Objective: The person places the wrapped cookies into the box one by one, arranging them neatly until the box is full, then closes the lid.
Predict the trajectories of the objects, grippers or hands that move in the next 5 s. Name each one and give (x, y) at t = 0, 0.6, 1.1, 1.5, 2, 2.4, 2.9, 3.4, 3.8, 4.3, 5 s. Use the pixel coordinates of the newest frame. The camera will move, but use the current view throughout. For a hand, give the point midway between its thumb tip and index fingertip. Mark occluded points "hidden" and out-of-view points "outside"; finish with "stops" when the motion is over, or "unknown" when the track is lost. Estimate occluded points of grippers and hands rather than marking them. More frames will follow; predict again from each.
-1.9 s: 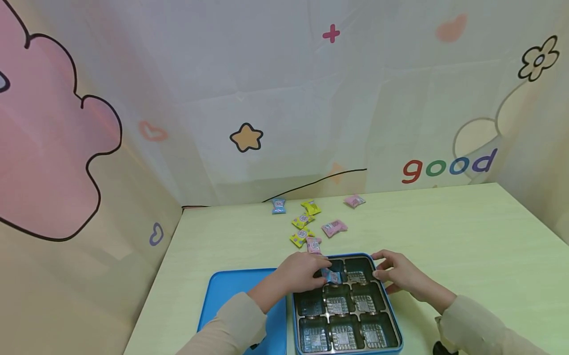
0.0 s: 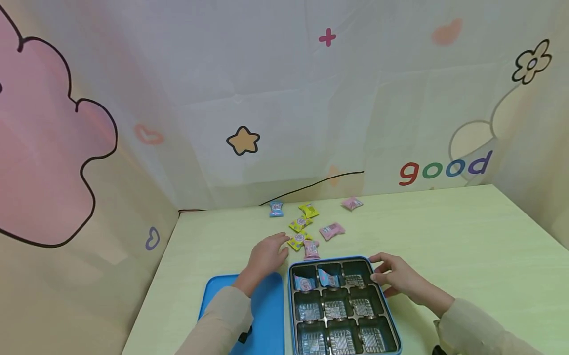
left hand: (292, 238) (287, 235) (284, 232) (283, 229) (285, 226) (284, 224) (286, 219) (288, 216) (288, 215) (286, 218) (283, 218)

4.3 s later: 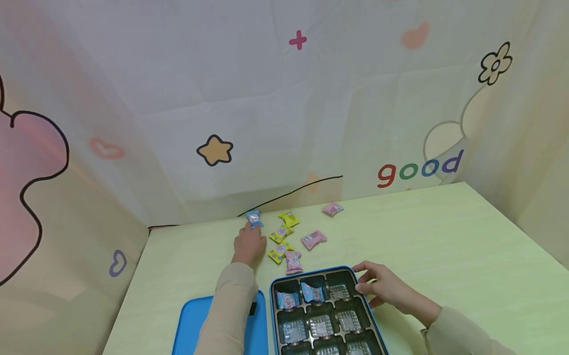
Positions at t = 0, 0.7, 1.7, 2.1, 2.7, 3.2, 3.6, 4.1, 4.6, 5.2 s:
blue wrapped cookie: (254, 219) (254, 221) (255, 228) (257, 229) (256, 233) (258, 236) (259, 237) (260, 237) (262, 238) (269, 240)
left hand: (266, 227) (263, 228) (261, 226) (257, 227) (257, 229) (260, 233) (260, 234) (261, 234) (263, 236) (271, 238)

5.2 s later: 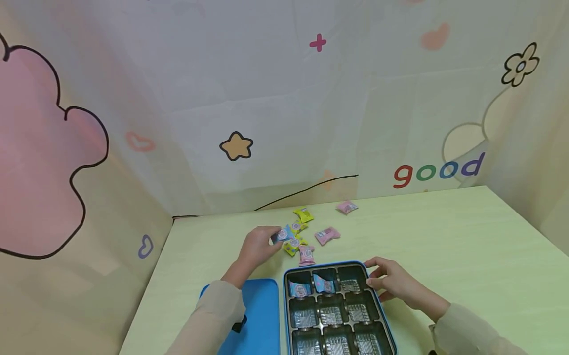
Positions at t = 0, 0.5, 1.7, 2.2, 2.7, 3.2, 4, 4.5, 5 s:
blue wrapped cookie: (284, 234) (293, 238) (315, 254) (324, 260) (332, 264) (339, 268) (350, 275) (354, 276) (352, 283)
left hand: (285, 232) (294, 235) (314, 249) (322, 254) (330, 258) (337, 262) (347, 268) (349, 270) (352, 274)

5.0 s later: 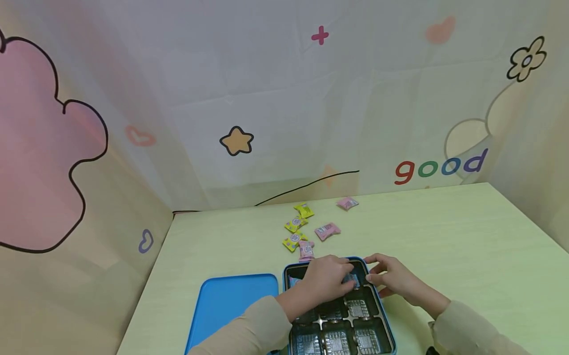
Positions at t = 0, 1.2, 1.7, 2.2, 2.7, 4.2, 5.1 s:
left hand: (352, 270) (350, 264) (336, 250) (318, 236) (307, 233) (299, 237) (298, 237)

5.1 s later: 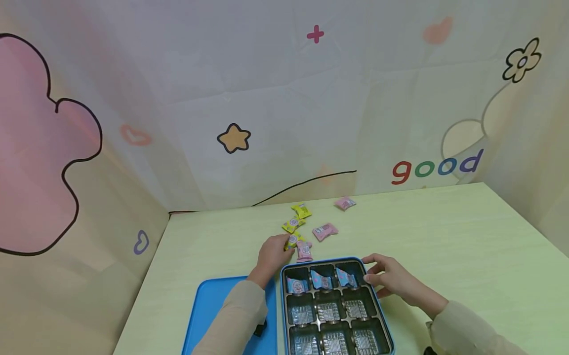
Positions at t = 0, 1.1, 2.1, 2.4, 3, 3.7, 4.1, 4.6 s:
yellow wrapped cookie: (294, 241) (286, 243) (287, 242) (290, 244) (294, 250) (296, 266) (297, 273) (298, 282)
left hand: (295, 237) (287, 240) (289, 240) (291, 242) (293, 247) (295, 261) (296, 269) (296, 277)

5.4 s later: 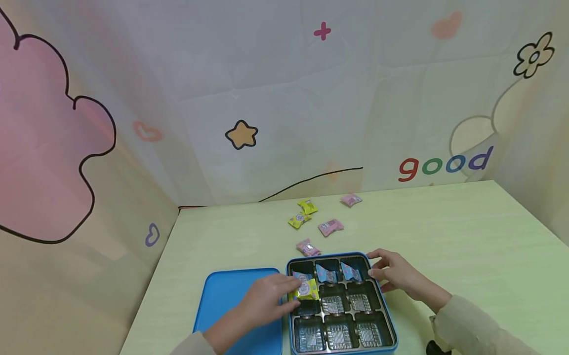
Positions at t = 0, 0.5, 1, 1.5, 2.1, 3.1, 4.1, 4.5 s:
yellow wrapped cookie: (306, 290) (307, 298) (307, 301) stops
left hand: (304, 284) (305, 291) (305, 293) (307, 294) (306, 293) (300, 259) (300, 239) (300, 233)

